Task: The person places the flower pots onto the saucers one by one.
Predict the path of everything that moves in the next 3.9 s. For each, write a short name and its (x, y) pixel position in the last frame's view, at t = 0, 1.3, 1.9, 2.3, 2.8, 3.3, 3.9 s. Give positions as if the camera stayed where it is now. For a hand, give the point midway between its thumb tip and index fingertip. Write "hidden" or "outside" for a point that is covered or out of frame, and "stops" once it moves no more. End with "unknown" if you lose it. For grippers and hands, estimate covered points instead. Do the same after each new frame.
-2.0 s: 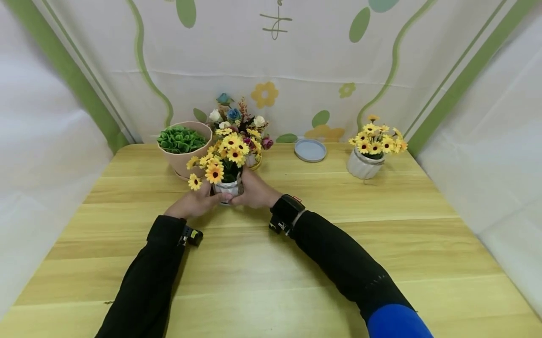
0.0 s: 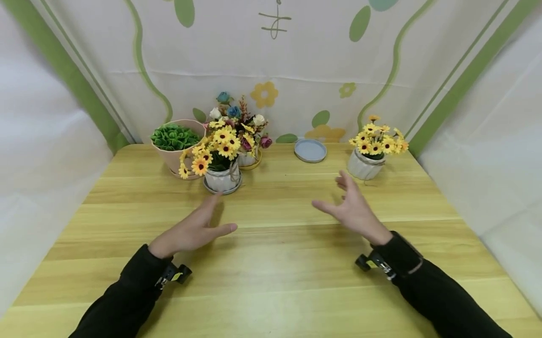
light blue saucer: (311, 150) (312, 149) (310, 150) (308, 155) (301, 173) (291, 197) (277, 232)
left hand: (228, 205) (306, 146) (309, 148) (305, 152) (298, 170) (286, 195) (272, 229)
right hand: (329, 184) (371, 148) (370, 150) (371, 151) stops

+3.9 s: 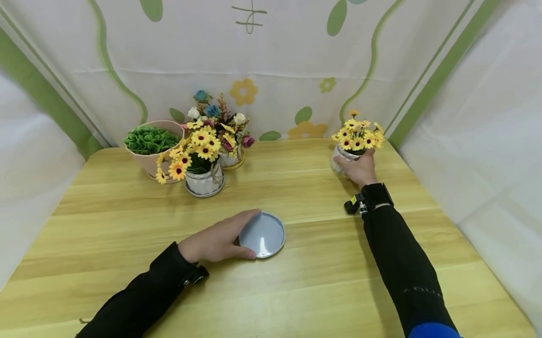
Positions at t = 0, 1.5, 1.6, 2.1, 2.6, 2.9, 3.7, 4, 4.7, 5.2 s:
light blue saucer: (262, 235) (257, 239) (257, 239) (256, 241) (255, 242) (254, 242) (252, 256) (252, 257) (261, 261) (268, 240)
white ribbed pot of yellow daisies: (352, 150) (306, 179) (303, 183) (285, 200) (283, 199) (278, 197) (254, 231) (255, 230) (260, 229) (269, 210)
left hand: (258, 231) (252, 237) (252, 237) (252, 238) (251, 238) (250, 233) (254, 246) (255, 245) (265, 239) (272, 217)
right hand: (357, 149) (302, 179) (299, 184) (283, 202) (280, 199) (277, 198) (249, 233) (249, 237) (254, 238) (263, 219)

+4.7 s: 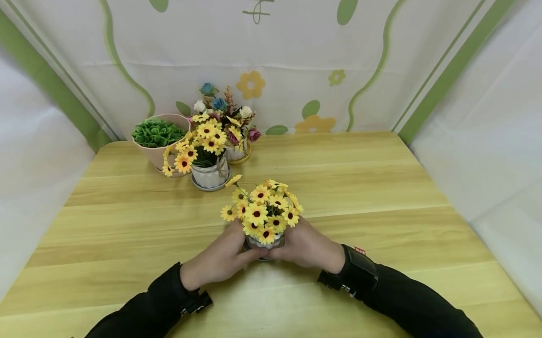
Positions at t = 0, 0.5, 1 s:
light blue saucer: (265, 255) (273, 235) hidden
white ribbed pot of yellow daisies: (265, 223) (274, 205) hidden
left hand: (270, 233) (277, 212) unknown
right hand: (259, 232) (268, 213) unknown

